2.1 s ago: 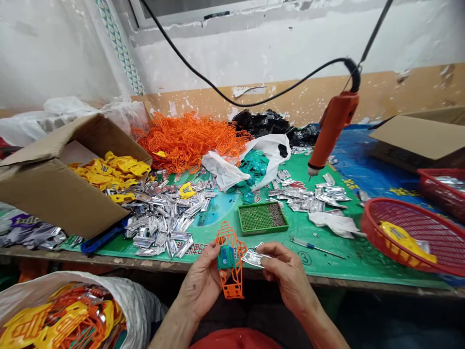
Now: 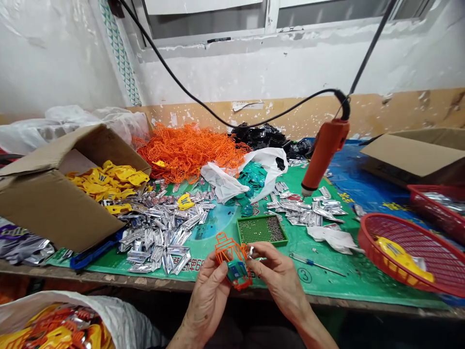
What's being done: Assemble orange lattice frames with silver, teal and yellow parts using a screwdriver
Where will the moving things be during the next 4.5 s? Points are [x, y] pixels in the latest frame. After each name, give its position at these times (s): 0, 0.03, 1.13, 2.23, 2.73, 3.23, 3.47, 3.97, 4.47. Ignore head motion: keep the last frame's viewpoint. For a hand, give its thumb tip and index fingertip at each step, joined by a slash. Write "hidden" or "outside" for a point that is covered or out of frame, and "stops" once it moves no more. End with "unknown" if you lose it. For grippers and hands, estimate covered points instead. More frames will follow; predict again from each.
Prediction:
orange lattice frame with teal insert: [233, 262] [233, 261] [241, 258] [249, 262] [249, 264] [249, 265] [256, 260] [253, 264] [254, 260]
silver side panel: [249, 254] [249, 254] [249, 266] [247, 288] [247, 288] [248, 289] [252, 278] [249, 283] [253, 277]
left hand: [228, 261]/[225, 249] [228, 261]/[224, 250] [245, 266]/[257, 270] [247, 291]/[255, 283] [249, 290]/[257, 286] [251, 290]/[259, 287] [243, 287]/[250, 271] [235, 285]/[243, 284] [240, 279]/[251, 274]
right hand: [248, 260]/[245, 250] [248, 260]/[245, 249] [248, 272]/[251, 269] [259, 289]/[254, 286] [260, 288]/[255, 286] [261, 286]/[255, 283] [268, 284]/[258, 278] [266, 287]/[256, 283] [268, 281]/[260, 278]

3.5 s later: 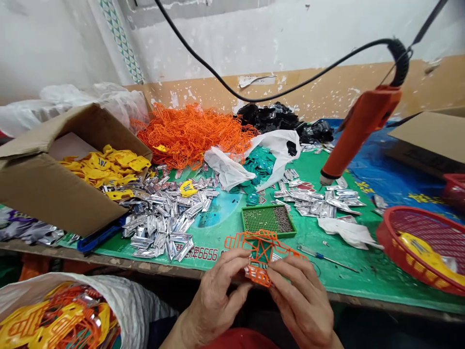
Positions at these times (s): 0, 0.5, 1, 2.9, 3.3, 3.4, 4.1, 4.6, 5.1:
orange lattice frame with teal insert: [262, 255] [257, 259] [258, 254] [229, 236] [231, 235] [231, 235] [230, 234] [234, 238] [231, 243]
orange electric screwdriver: [358, 133] [358, 133] [358, 133] hidden hidden [299, 157] [302, 164] [308, 157] [260, 159]
silver side panel: [256, 274] [252, 279] [257, 273] [226, 236] [227, 237] [227, 237] [227, 236] [230, 240] [230, 242]
left hand: [246, 282]/[254, 268] [237, 279]/[246, 281] [243, 274]/[255, 271] [225, 238]/[235, 237] [227, 238]/[236, 237] [226, 240]/[236, 238] [228, 237]/[237, 235] [231, 240]/[242, 242] [232, 243]/[243, 244]

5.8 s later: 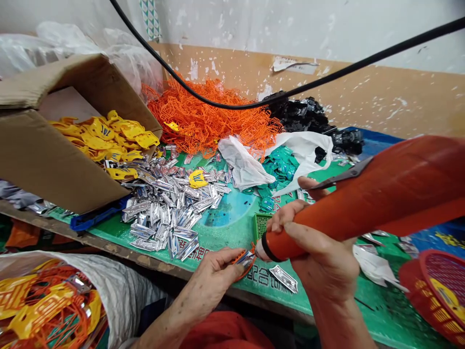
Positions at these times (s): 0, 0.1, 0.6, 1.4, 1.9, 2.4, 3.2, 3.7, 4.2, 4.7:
orange lattice frame with teal insert: [243, 264] [243, 264] [242, 267] [241, 241] [238, 244] [239, 246] [243, 250] stops
orange electric screwdriver: [371, 199] [370, 199] [375, 210] [370, 202] [352, 200] [346, 203] [379, 205] [354, 207] [354, 208] [361, 211]
silver side panel: [245, 260] [245, 260] [245, 260] [238, 235] [235, 238] [233, 241] [242, 244] stops
left hand: [250, 264]/[260, 266] [250, 264]/[261, 267] [252, 267]/[260, 269] [244, 239]/[249, 230] [240, 241]/[244, 233] [240, 245]/[236, 249] [244, 248]/[243, 250] [249, 248]/[248, 252] [253, 246]/[253, 254] [252, 244]/[253, 255]
right hand: [287, 220]/[301, 185] [286, 220]/[303, 183] [277, 230]/[294, 198] [298, 211]/[317, 183] [285, 213]/[294, 201] [282, 216]/[289, 212] [306, 219]/[324, 184] [282, 228]/[298, 187] [275, 227]/[295, 186] [266, 234]/[283, 199]

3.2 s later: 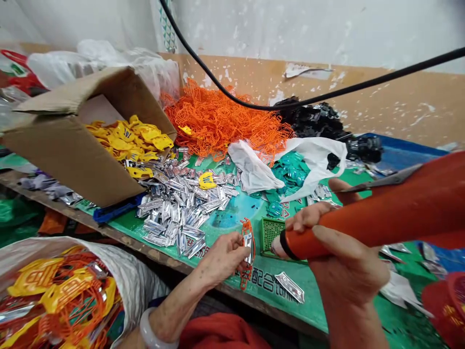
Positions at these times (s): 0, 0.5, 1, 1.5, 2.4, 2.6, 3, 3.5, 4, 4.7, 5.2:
orange lattice frame with teal insert: [248, 252] [248, 248] [248, 249] [249, 249] [247, 258] [243, 254] [249, 272] [244, 275] [232, 259] [135, 261] [150, 263]
orange electric screwdriver: [389, 213] [366, 213] [366, 214] [373, 217] [395, 229] [413, 204] [410, 196] [397, 206] stops
silver side panel: [248, 246] [249, 243] [250, 244] [250, 244] [244, 251] [239, 252] [241, 253] [235, 255] hidden hidden hidden
left hand: [249, 251]/[248, 253] [254, 250]/[253, 255] [258, 248]/[258, 257] [257, 246]/[258, 258] [249, 248]/[249, 253] [247, 239]/[243, 251] [250, 246]/[250, 246] [241, 246]/[242, 245] [229, 274]/[232, 249] [112, 249]/[144, 238] [134, 250]/[159, 242]
right hand: [312, 223]/[332, 190] [287, 230]/[305, 192] [280, 229]/[302, 191] [272, 235]/[290, 203] [286, 245]/[303, 204] [319, 222]/[347, 181] [343, 211]/[379, 197] [262, 277]/[246, 251] [242, 271]/[237, 261] [199, 256]/[189, 257] [192, 254]/[196, 244]

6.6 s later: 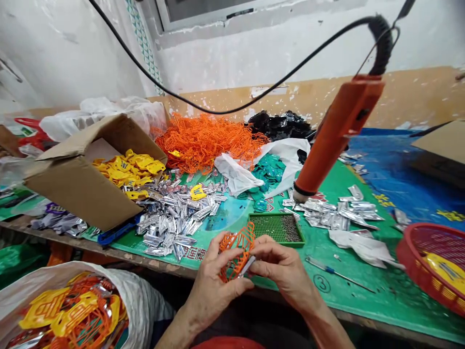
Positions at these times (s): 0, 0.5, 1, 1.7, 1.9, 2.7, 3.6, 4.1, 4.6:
orange lattice frame with teal insert: [237, 252] [252, 266] [256, 274] [256, 270] [256, 270] [255, 271] [254, 260] [253, 260] [249, 259]
silver side panel: [247, 266] [262, 286] [264, 295] hidden hidden hidden [253, 281] [251, 279] [249, 279]
left hand: [249, 278]/[248, 254] [250, 289]/[258, 271] [248, 290]/[256, 278] [246, 286]/[256, 274] [243, 284]/[255, 273] [234, 287]/[254, 275] [232, 276]/[241, 279] [236, 277]/[244, 283] [235, 277]/[244, 283]
right hand: [249, 267]/[249, 259] [262, 292]/[261, 285] [265, 302]/[267, 297] [263, 295]/[260, 289] [261, 292]/[258, 285] [260, 291]/[253, 284] [264, 281]/[261, 277] [263, 282]/[260, 276] [259, 282]/[257, 278]

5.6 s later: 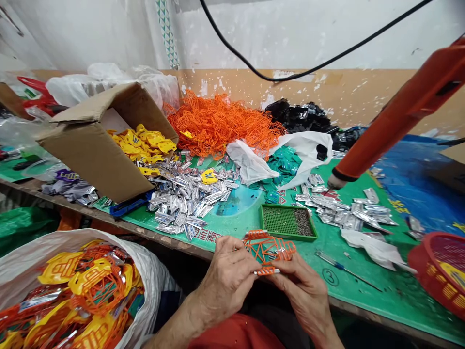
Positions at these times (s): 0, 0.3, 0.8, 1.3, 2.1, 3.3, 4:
orange lattice frame with teal insert: [267, 252] [268, 255] [276, 259] [281, 259] [279, 260] [272, 267] [273, 263]
silver side panel: [256, 233] [256, 236] [271, 238] [276, 239] [272, 239] [268, 247] [268, 244]
silver side panel: [266, 271] [268, 273] [279, 281] [283, 282] [286, 284] [280, 294] [279, 289]
left hand: [257, 268]/[262, 275] [259, 269]/[265, 278] [263, 279]/[281, 276] [263, 279]/[285, 277] [271, 284]/[291, 275] [264, 292]/[280, 288] [265, 291]/[280, 287]
right hand: [269, 272]/[268, 269] [267, 272]/[268, 274] [286, 281]/[290, 273] [292, 285]/[301, 276] [291, 284]/[287, 283] [288, 293]/[284, 294] [283, 287]/[284, 287]

